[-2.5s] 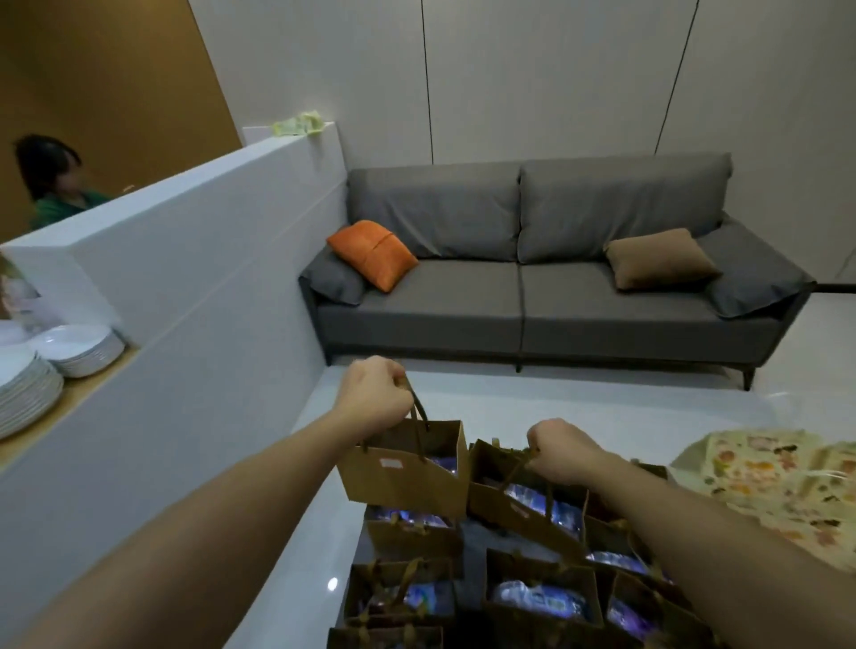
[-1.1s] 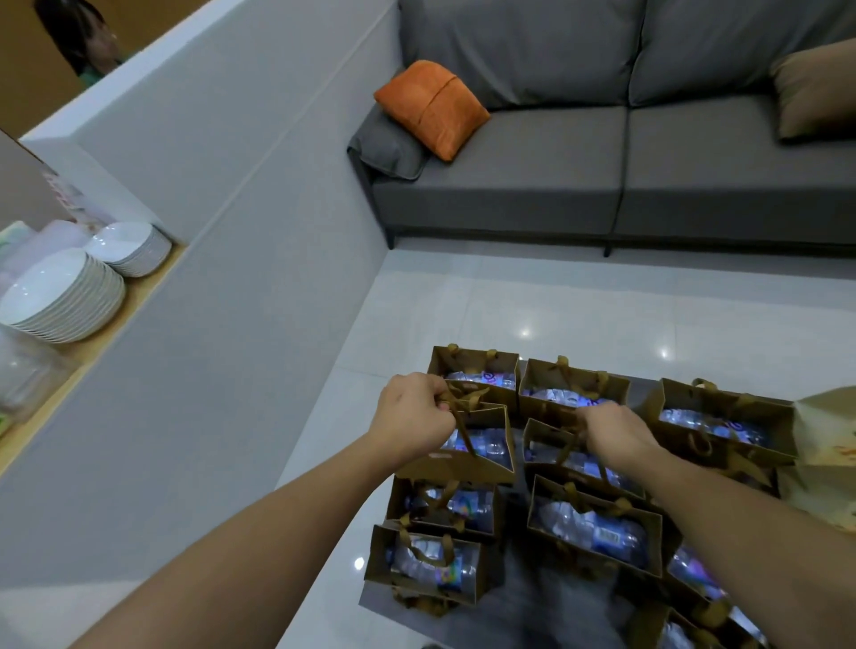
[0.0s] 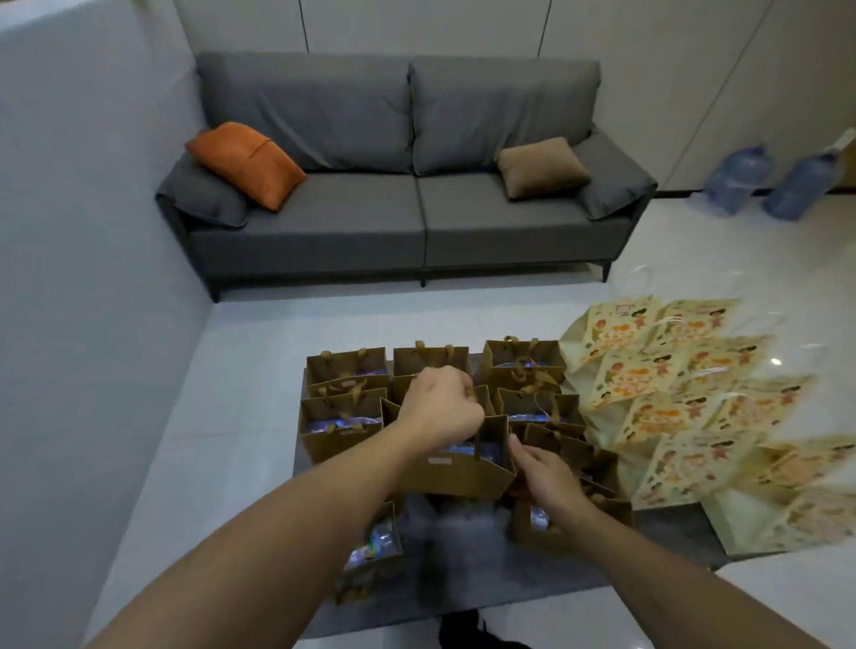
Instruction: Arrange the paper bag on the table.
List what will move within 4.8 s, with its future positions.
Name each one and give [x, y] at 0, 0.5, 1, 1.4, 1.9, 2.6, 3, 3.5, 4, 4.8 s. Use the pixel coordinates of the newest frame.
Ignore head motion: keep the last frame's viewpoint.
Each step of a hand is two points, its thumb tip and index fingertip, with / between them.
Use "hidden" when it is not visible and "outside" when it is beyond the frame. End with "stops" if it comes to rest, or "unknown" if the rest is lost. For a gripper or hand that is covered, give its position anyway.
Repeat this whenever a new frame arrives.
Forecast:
brown paper bag with water bottle: [457, 462] [493, 521] [467, 555] [463, 557] [464, 552] [488, 547] [498, 539] [485, 604] [480, 597] [607, 571]
brown paper bag with water bottle: [568, 519] [568, 519] [575, 525] [574, 526] [572, 526] [617, 478] [619, 483] [528, 520] [471, 537] [484, 531]
left hand: [463, 409]/[471, 413] [501, 497]/[504, 507] [488, 546]/[497, 549] [484, 529]/[495, 534] [488, 524]/[498, 526] [509, 516]/[510, 523] [522, 520]/[527, 523] [506, 582]/[510, 590] [507, 587]/[507, 595] [673, 570]/[673, 565]
right hand: [510, 435]/[501, 450] [542, 523]/[543, 537] [609, 567]/[600, 553] [598, 532]/[581, 510] [597, 532]/[598, 526] [642, 440]/[672, 448] [633, 430]/[659, 444] [546, 506]/[547, 504] [497, 516]/[501, 504] [676, 553]/[678, 566]

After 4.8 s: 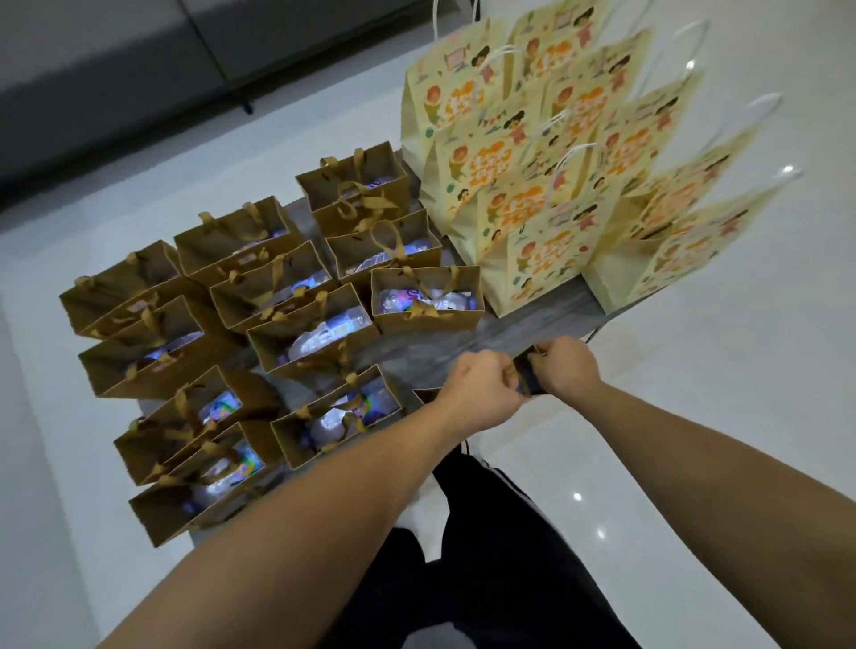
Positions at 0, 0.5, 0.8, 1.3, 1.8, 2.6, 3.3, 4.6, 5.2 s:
brown paper bag with water bottle: [481, 388] [471, 347] [461, 344] stops
brown paper bag with water bottle: [338, 416] [338, 416] [341, 408] [342, 406] [345, 414] [358, 412] stops
brown paper bag with water bottle: [314, 335] [314, 335] [314, 335] [314, 335] [314, 335] [297, 339] [290, 340] stops
brown paper bag with water bottle: [191, 420] [191, 420] [191, 420] [191, 420] [191, 420] [191, 420] [191, 420] [184, 406] [181, 405]
left hand: [511, 394]/[506, 394] [451, 342]/[450, 327] [341, 399]/[338, 388] [317, 430]/[324, 429] [307, 381]/[306, 398] [248, 357]/[251, 367] [230, 304]/[238, 304] [115, 434]/[126, 439] [152, 493]/[158, 492]
right hand: [534, 355]/[537, 367] [507, 327]/[511, 322] [403, 365]/[404, 362] [371, 408]/[363, 410] [335, 395]/[342, 383] [334, 304]/[351, 312] [315, 278]/[308, 265] [220, 377]/[239, 383] [259, 451]/[267, 444]

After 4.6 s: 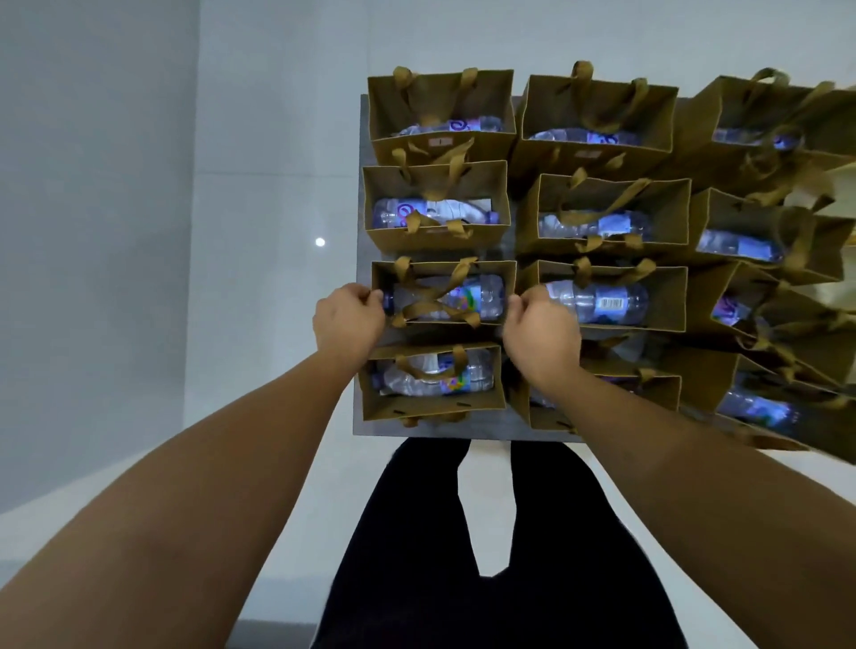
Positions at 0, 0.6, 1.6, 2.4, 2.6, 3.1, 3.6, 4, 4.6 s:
brown paper bag with water bottle: [432, 380] [434, 386] hidden [419, 367] [419, 367] [419, 367] [419, 367] [419, 367] hidden
brown paper bag labeled 9: [762, 314] [762, 314] [832, 325] [847, 305] [847, 305] [825, 319] [812, 323] [846, 330] outside
brown paper bag with white label: [765, 127] [765, 127] [765, 127] [782, 131] stops
left hand: [372, 288]/[369, 294] [371, 365]/[370, 362] [710, 297]/[690, 286] [744, 230]/[727, 217] [740, 261]/[732, 260] [742, 316]/[728, 307] [741, 320]/[726, 313] [749, 325]/[740, 327] outside
right hand: [517, 294]/[522, 308] [501, 390]/[506, 385] [819, 355]/[812, 347] [852, 142]/[835, 124] [853, 256]/[851, 253] [788, 356]/[778, 326] [777, 358]/[776, 360] [751, 359]/[765, 365] outside

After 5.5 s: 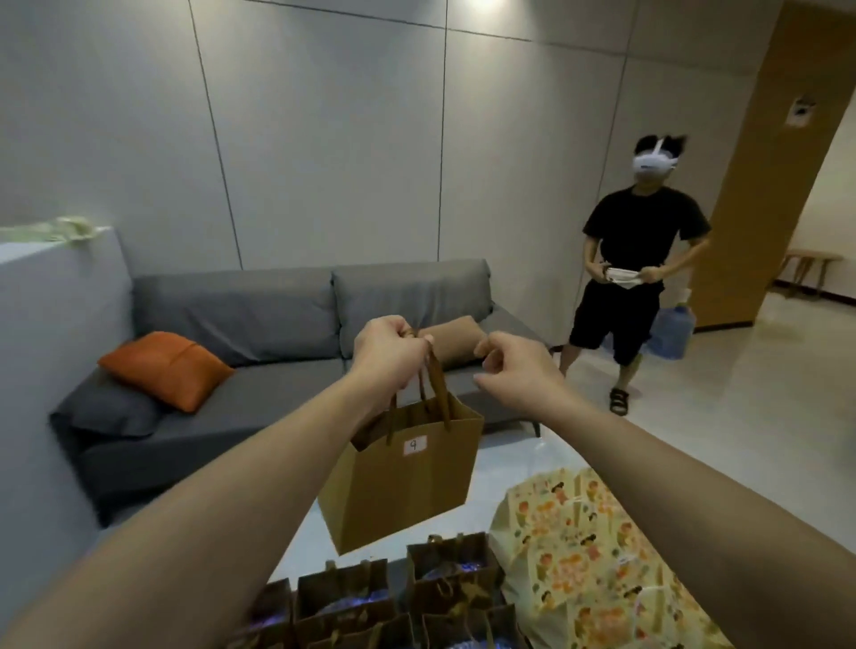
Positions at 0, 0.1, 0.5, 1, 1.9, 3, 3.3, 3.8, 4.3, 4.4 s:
brown paper bag labeled 9: [401, 468] [364, 462] [321, 471] [379, 480] [396, 496] [409, 509] [403, 485] [372, 397] [415, 408] [430, 405]
brown paper bag with white label: [452, 566] [452, 566] [452, 566] [447, 561] [449, 578] [443, 558] [457, 516] [499, 429] [566, 447] [588, 454]
left hand: [425, 335]/[417, 345] [401, 327]/[386, 341] [344, 362]/[329, 373] [379, 433]/[371, 445] [389, 471]/[381, 481] [394, 477]/[388, 485] [386, 428]/[381, 442] [372, 270]/[363, 283] [433, 233]/[424, 248] [453, 232]/[443, 245]
right hand: [475, 371]/[474, 354] [452, 394]/[452, 370] [411, 455]/[407, 434] [452, 541]/[456, 537] [450, 558]/[443, 558] [445, 511]/[451, 524] [452, 457]/[458, 473] [500, 329]/[501, 345] [573, 305]/[576, 316] [594, 303]/[596, 317]

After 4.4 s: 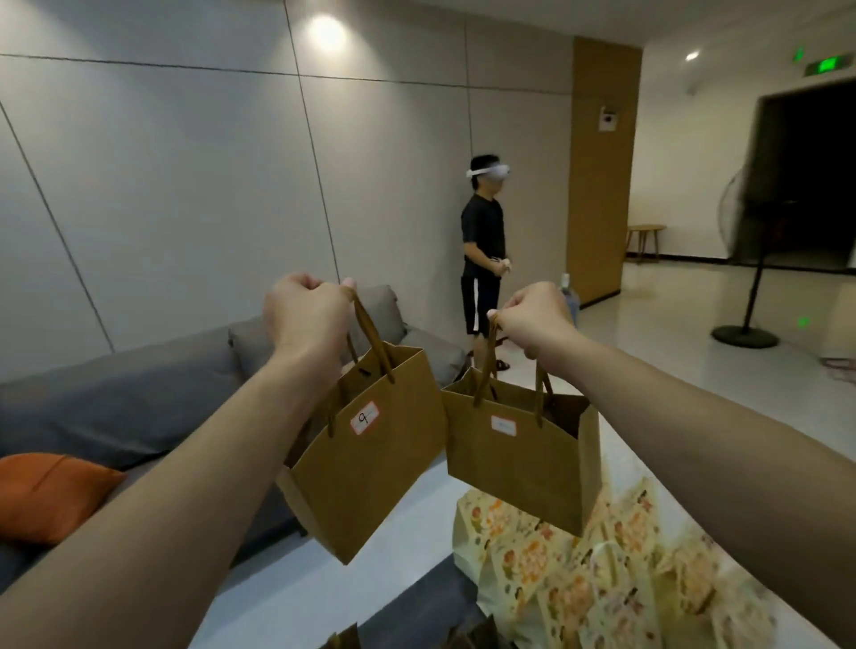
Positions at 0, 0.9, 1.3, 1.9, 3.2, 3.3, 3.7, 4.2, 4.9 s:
brown paper bag labeled 9: [364, 448] [438, 463] [437, 496] [441, 530] [433, 581] [433, 581] [433, 581] [433, 581] [425, 605]
brown paper bag with white label: [522, 448] [594, 510] [562, 575] [503, 598] outside outside stops
left hand: [348, 273]/[341, 287] [434, 319]/[427, 327] [439, 405]/[432, 411] [433, 489]/[429, 498] outside outside outside outside [385, 631]/[389, 642]
right hand: [492, 309]/[498, 322] [555, 390]/[564, 401] [536, 495]/[544, 505] [500, 560]/[509, 563] outside/[473, 646] outside [470, 646]/outside [462, 639]/[465, 644] [459, 576]/[461, 575]

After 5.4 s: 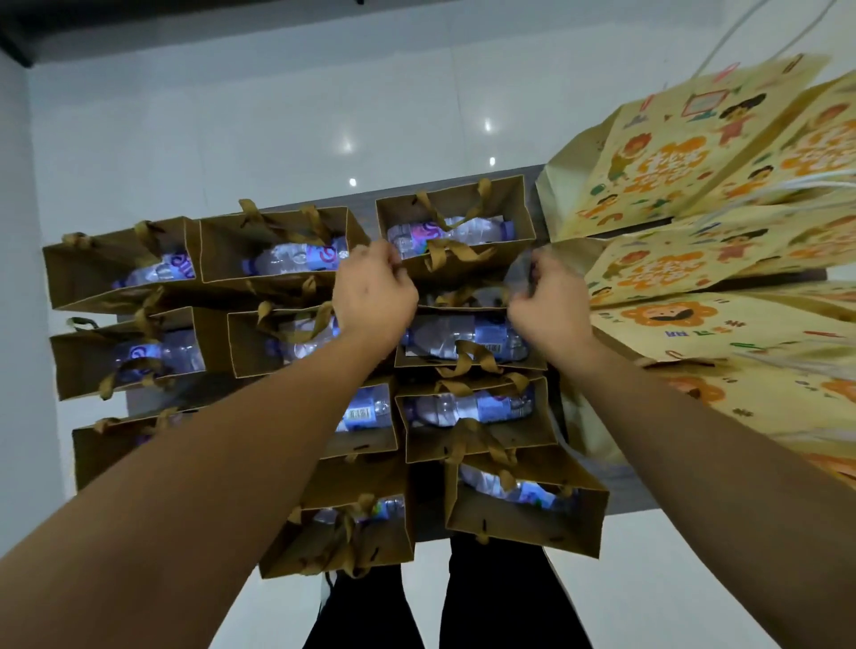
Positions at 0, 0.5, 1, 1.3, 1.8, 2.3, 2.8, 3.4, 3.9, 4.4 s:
brown paper bag with water bottle: [524, 499] [524, 499] [524, 499] [524, 499] [524, 499] [510, 496] [517, 478] [493, 471] [495, 496] [503, 494]
brown paper bag with white label: [475, 415] [475, 415] [486, 414] [480, 405] [478, 391] [479, 432] stops
left hand: [396, 265]/[393, 259] [389, 298]/[394, 299] [448, 397]/[436, 398] [442, 463]/[431, 447] [439, 404]/[443, 405] [454, 475]/[449, 468] [438, 493]/[440, 503] [434, 522]/[435, 513] [454, 578]/[453, 550] outside/[749, 609]
right hand: [518, 287]/[524, 264] [541, 286]/[538, 290] [533, 406]/[543, 387] [557, 386]/[554, 397] [557, 375]/[558, 376] [588, 483]/[589, 455] [596, 515]/[596, 523] [586, 502]/[585, 502] [588, 573]/[590, 549] outside/[813, 627]

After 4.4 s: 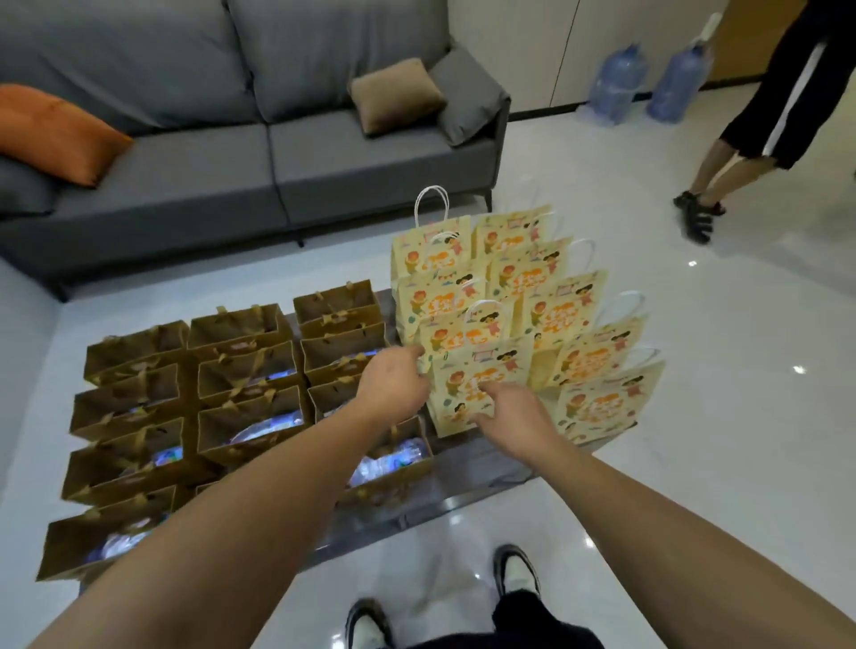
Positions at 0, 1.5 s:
left hand: [424, 371]/[424, 352] [440, 297]/[434, 308]
right hand: [473, 411]/[481, 383] [472, 285]/[478, 291]

